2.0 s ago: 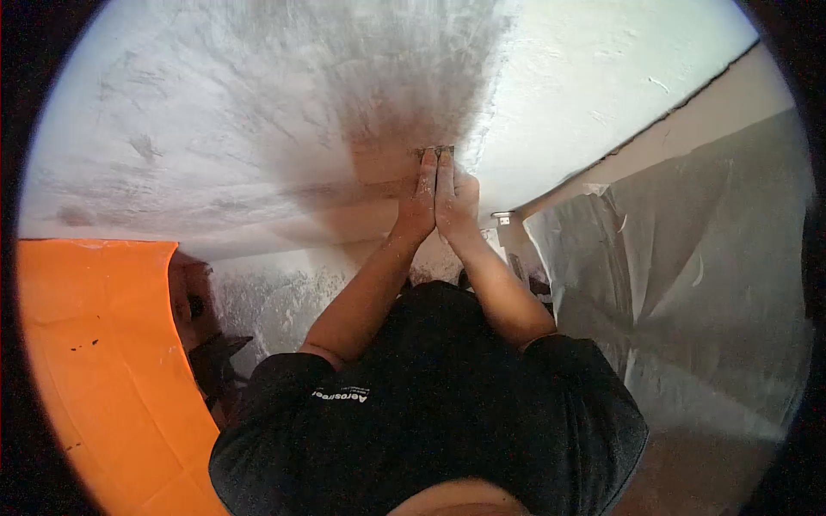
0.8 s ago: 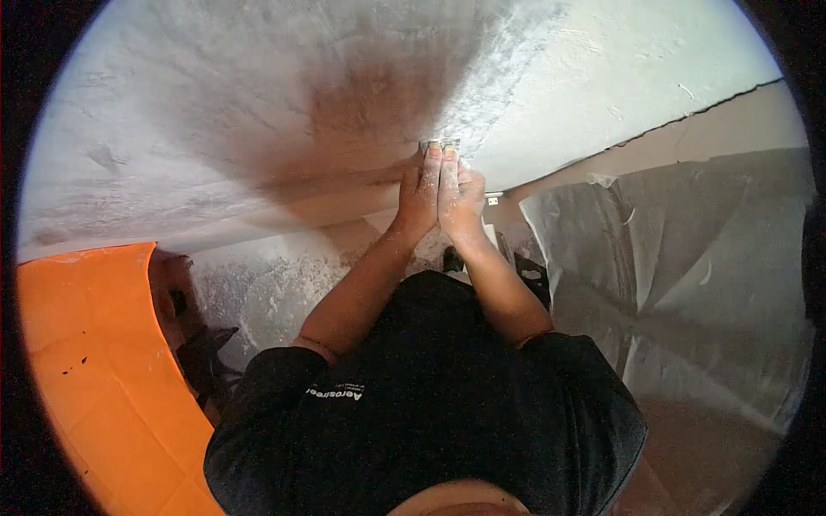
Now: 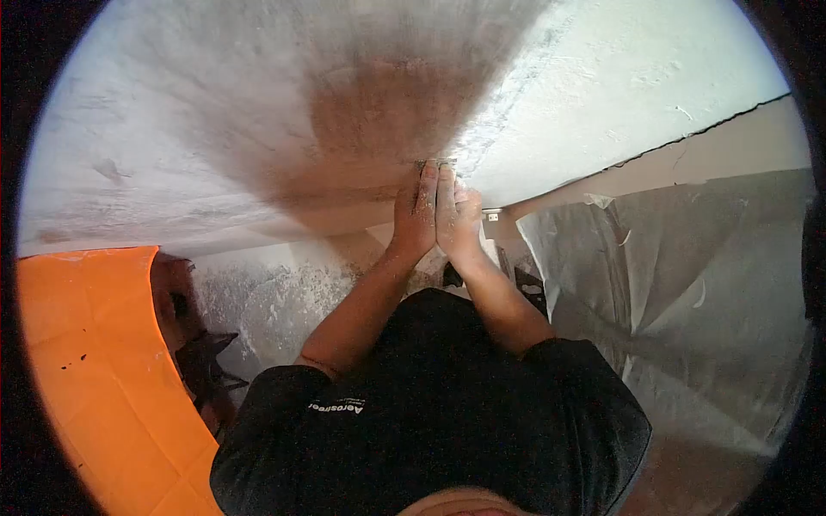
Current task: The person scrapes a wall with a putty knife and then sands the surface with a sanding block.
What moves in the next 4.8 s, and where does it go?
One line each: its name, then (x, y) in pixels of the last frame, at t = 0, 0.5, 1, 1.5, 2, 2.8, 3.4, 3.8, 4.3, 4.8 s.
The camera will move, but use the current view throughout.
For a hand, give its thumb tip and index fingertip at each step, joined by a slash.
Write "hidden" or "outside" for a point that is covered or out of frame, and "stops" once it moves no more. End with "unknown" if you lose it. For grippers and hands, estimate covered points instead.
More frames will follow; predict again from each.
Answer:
metal putty knife: (439, 174) (433, 177) (440, 181) (463, 172) (438, 163) (368, 136) (382, 214) (380, 212) (349, 225) (314, 238)
left hand: (429, 168)/(442, 177) (428, 168)/(436, 177) (430, 174)/(449, 181) (437, 166)/(463, 170) (416, 159)/(445, 171) (325, 137)/(382, 139) (336, 221)/(335, 224) (330, 229)/(337, 229) (310, 229)/(325, 244) (299, 226)/(317, 230)
right hand: (449, 171)/(429, 187) (439, 170)/(418, 182) (448, 182)/(435, 187) (461, 173)/(455, 178) (433, 168)/(432, 176) (354, 141)/(361, 168) (396, 227)/(404, 229) (363, 205)/(364, 197) (344, 217)/(342, 220) (304, 231)/(301, 235)

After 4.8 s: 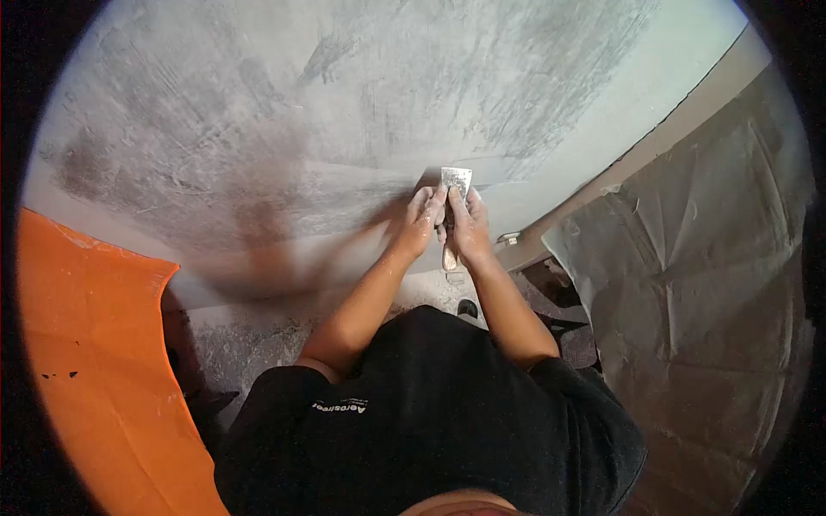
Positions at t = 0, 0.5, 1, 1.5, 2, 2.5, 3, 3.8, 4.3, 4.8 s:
metal putty knife: (454, 200) (461, 193) (463, 185) (463, 185) (463, 178) (464, 177) (470, 163) (463, 207) (467, 191) (460, 191)
left hand: (441, 190)/(447, 200) (449, 178)/(459, 175) (443, 174)/(458, 174) (442, 174)/(456, 174) (445, 166)/(458, 168) (445, 164)/(458, 168) (449, 147)/(464, 152) (448, 194)/(460, 197) (448, 175)/(458, 194) (441, 172)/(456, 186)
right hand: (452, 190)/(443, 197) (459, 181)/(452, 184) (457, 174)/(453, 177) (459, 173)/(452, 177) (457, 168)/(453, 174) (458, 165)/(452, 172) (463, 151)/(457, 159) (460, 197)/(454, 198) (461, 175)/(454, 188) (454, 173)/(448, 180)

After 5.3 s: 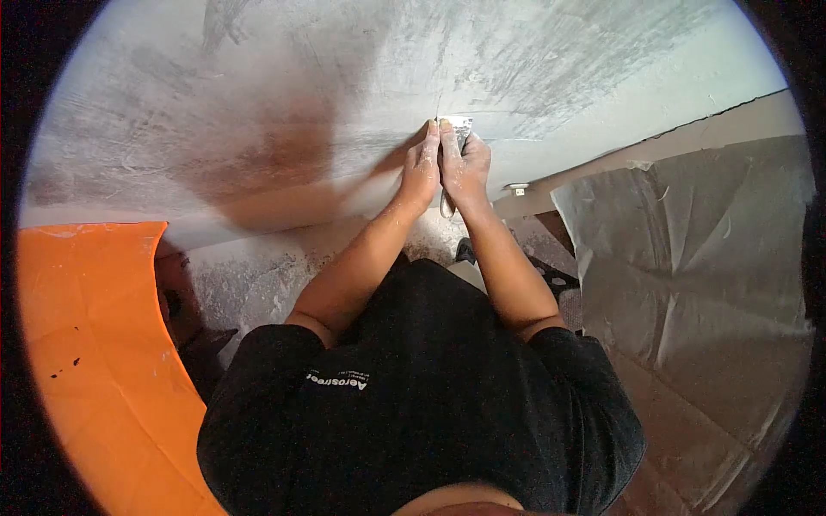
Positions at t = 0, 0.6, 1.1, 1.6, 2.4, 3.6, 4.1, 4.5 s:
metal putty knife: (453, 147) (457, 142) (455, 141) (460, 129) (464, 119) (449, 200) (406, 276) (398, 359)
left hand: (433, 126)/(447, 130) (425, 126)/(452, 126) (422, 124)/(443, 128) (426, 112)/(455, 126) (429, 100)/(446, 101) (404, 181)/(415, 190) (393, 318)/(349, 332) (401, 368)/(362, 378)
right hand: (446, 128)/(440, 134) (445, 124)/(443, 134) (444, 124)/(441, 132) (446, 113)/(441, 119) (451, 101)/(445, 114) (462, 211)/(467, 224) (418, 286)/(419, 278) (396, 367)/(405, 362)

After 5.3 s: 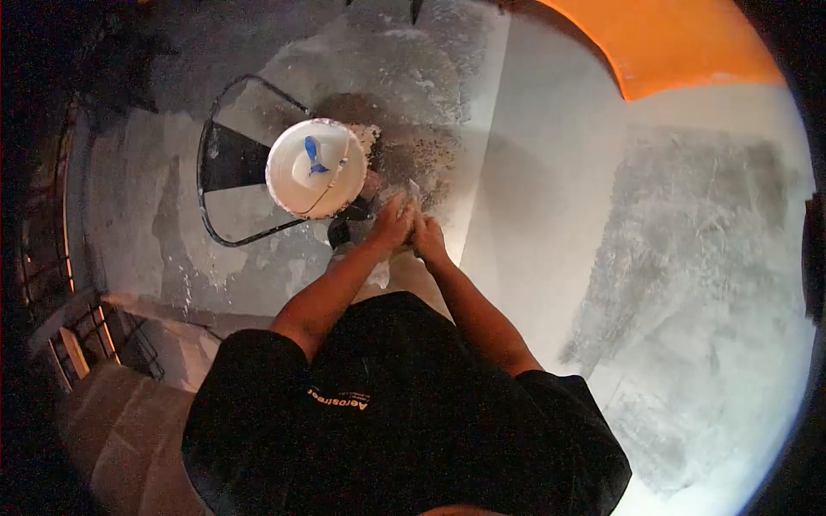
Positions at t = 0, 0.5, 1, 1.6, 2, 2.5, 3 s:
brown sanding block: hidden hidden hidden (406, 213) (440, 199) (537, 254) (634, 243)
left hand: (412, 203)/(407, 196) (374, 178)/(366, 182) (378, 196)/(370, 193) (407, 223)/(399, 219) (431, 209)/(423, 200) (529, 257)/(524, 247) (627, 245)/(621, 241)
right hand: (413, 221)/(415, 222) (380, 157)/(388, 161) (366, 157)/(373, 156) (409, 212)/(406, 215) (445, 200)/(452, 199) (547, 259)/(539, 247) (645, 245)/(637, 235)

